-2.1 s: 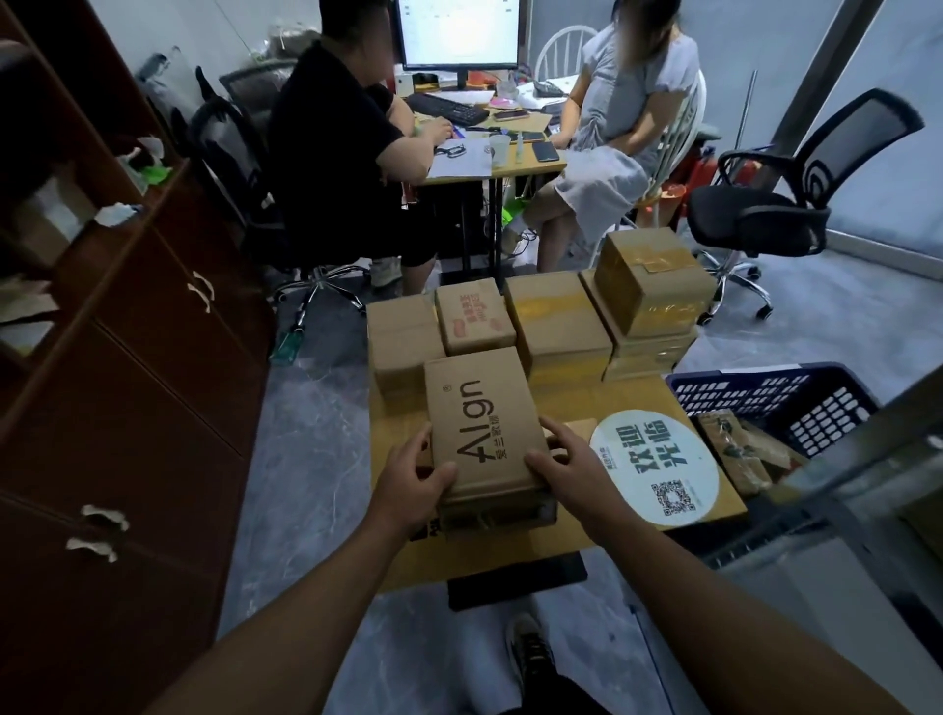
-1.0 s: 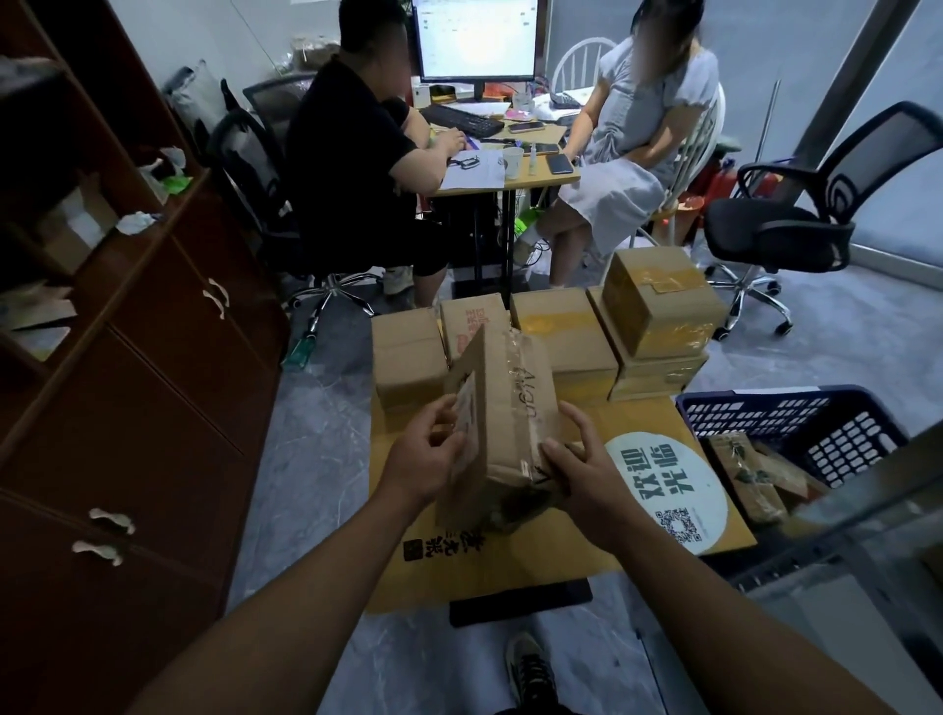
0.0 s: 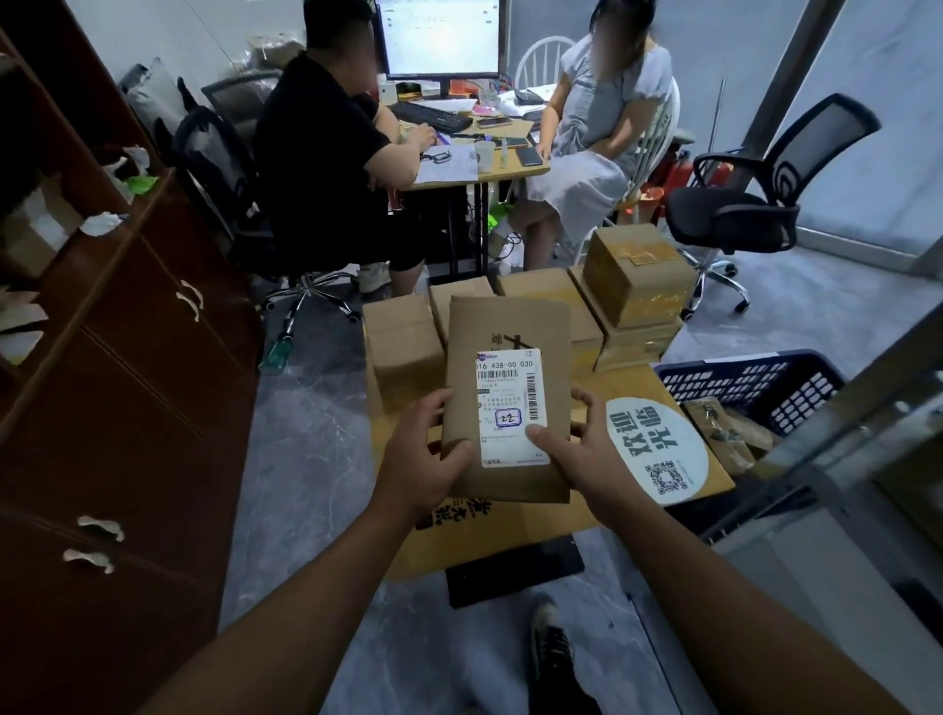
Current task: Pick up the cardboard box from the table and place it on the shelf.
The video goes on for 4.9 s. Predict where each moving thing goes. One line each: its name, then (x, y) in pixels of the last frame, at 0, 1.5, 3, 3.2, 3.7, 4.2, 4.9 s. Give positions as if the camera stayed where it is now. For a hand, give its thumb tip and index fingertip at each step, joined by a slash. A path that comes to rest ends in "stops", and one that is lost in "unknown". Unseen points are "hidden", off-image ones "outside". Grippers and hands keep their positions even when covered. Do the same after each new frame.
large Algn cardboard box: (507, 400) outside outside outside outside outside outside
left hand: (470, 441)/(452, 389) outside outside outside outside outside outside
right hand: (525, 430)/(561, 391) outside unknown

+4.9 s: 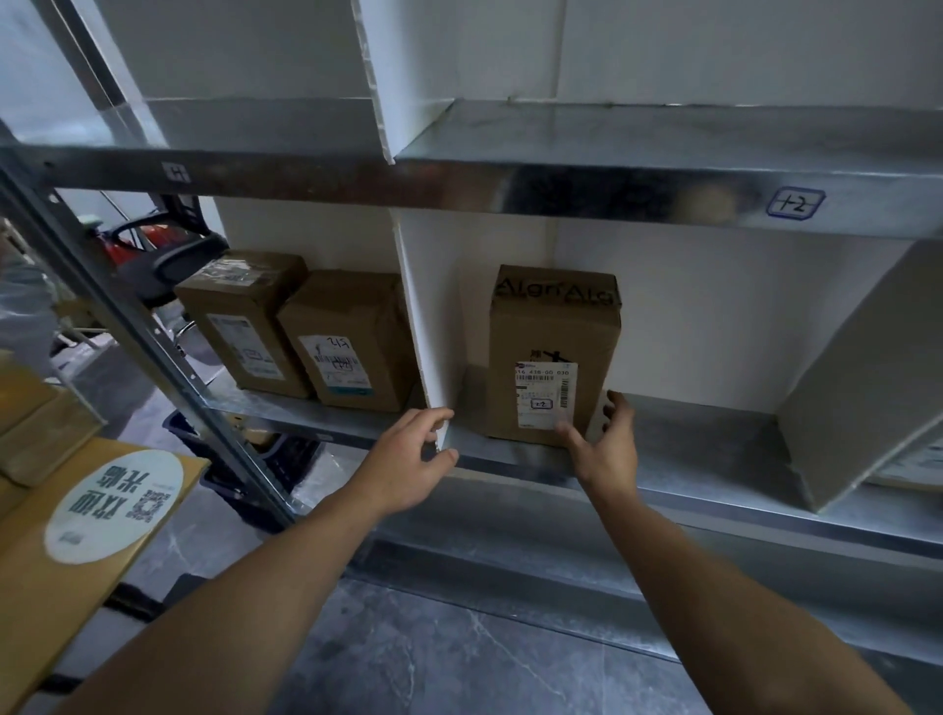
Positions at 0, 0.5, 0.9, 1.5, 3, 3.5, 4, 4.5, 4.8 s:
left hand: (454, 446)/(452, 406) (271, 546)/(272, 506) outside outside outside outside outside outside outside
right hand: (560, 421)/(607, 396) (389, 530)/(410, 500) (89, 663)/(126, 614) outside outside outside outside outside outside

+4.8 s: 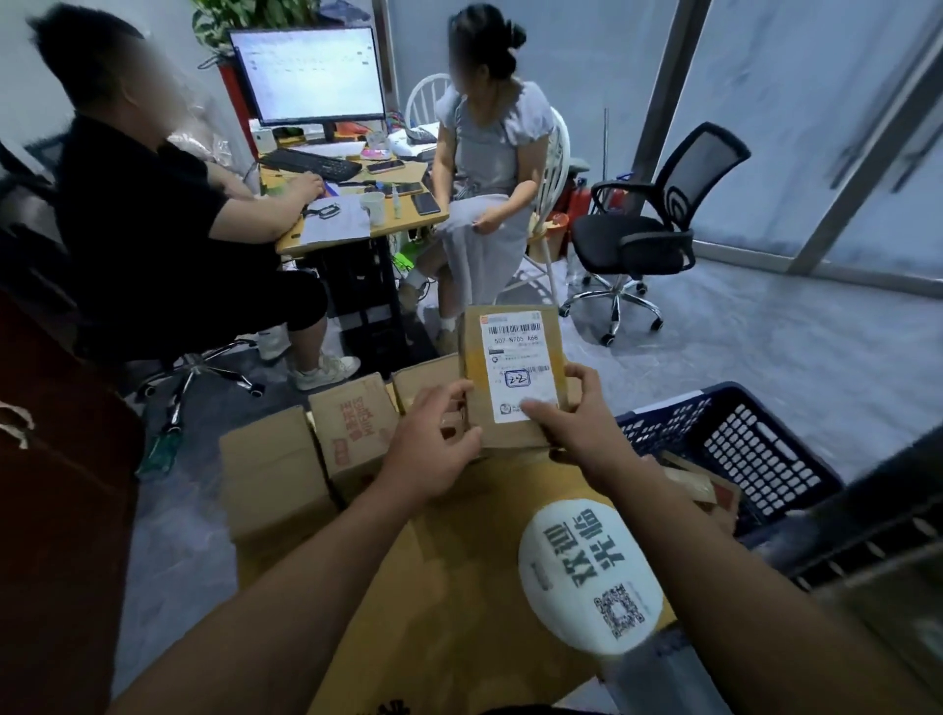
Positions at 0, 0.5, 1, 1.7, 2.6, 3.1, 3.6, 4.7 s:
small cardboard box with yellow tape: (514, 376) (632, 557) outside hidden hidden hidden hidden hidden
left hand: (478, 426)/(470, 381) (517, 580)/(528, 516) outside unknown
right hand: (524, 404)/(555, 373) (630, 596)/(706, 574) outside unknown

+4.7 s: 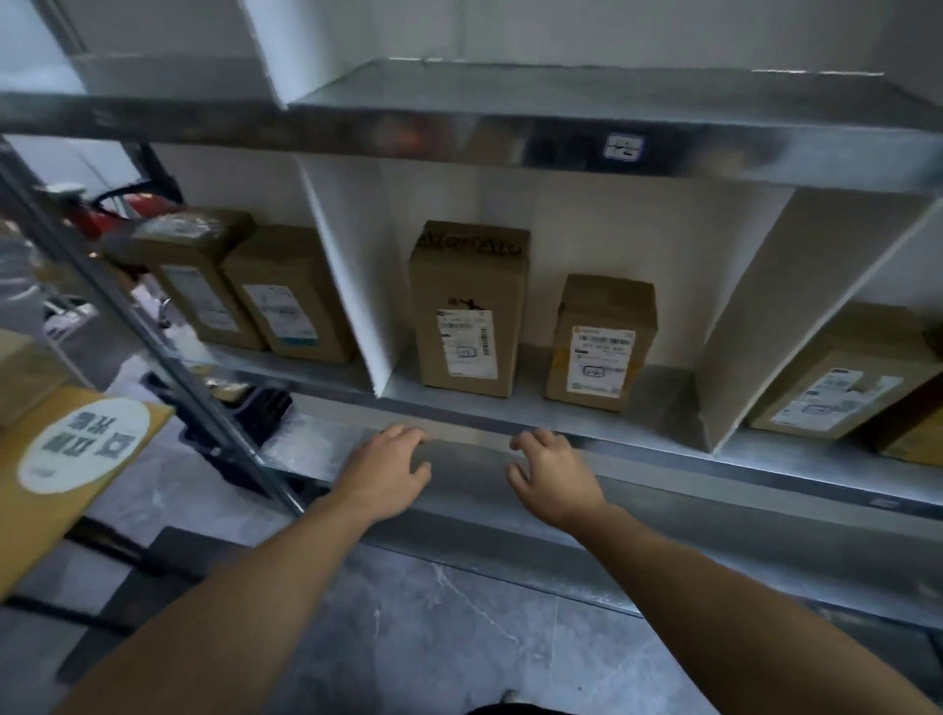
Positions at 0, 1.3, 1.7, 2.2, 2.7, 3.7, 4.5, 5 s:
left hand: (431, 458)/(431, 433) outside outside outside outside outside outside outside
right hand: (506, 460)/(511, 443) outside outside outside outside outside outside outside

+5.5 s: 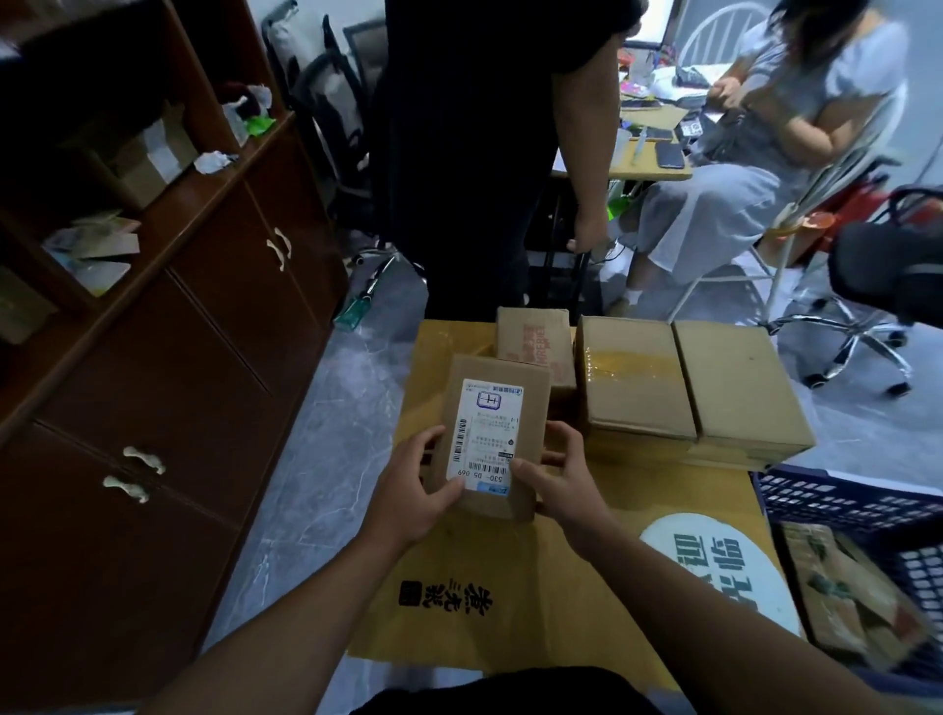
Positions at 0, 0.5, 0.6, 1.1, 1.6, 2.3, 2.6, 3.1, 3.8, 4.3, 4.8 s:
plain cardboard box with blue-and-white label: (491, 436) (517, 486) (526, 513) outside hidden hidden hidden hidden hidden hidden hidden
left hand: (463, 476)/(439, 425) (459, 522)/(458, 456) (457, 545)/(468, 479) outside/(634, 680) unknown
right hand: (508, 466)/(543, 424) (508, 533)/(576, 503) (513, 566)/(584, 541) outside unknown

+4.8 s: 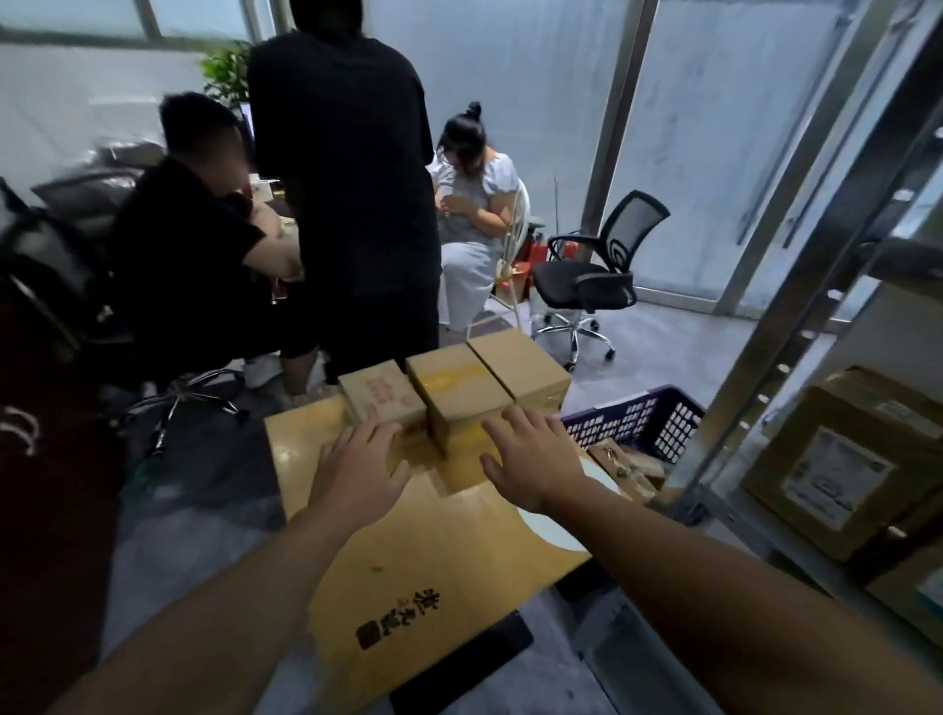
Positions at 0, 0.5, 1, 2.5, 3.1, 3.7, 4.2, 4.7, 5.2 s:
small cardboard box with red print: (383, 398) (383, 398) (383, 398) (392, 413) (502, 403) (724, 493) outside outside outside
left hand: (409, 454)/(397, 417) (363, 441)/(357, 418) (368, 408)/(362, 400) (360, 435)/(342, 400) (483, 439)/(457, 385) (714, 553)/(702, 476) (929, 577)/outside outside outside
right hand: (480, 453)/(488, 423) (416, 441)/(417, 415) (401, 408)/(401, 395) (437, 430)/(428, 405) (522, 432)/(538, 407) (732, 555)/(804, 514) outside outside unknown

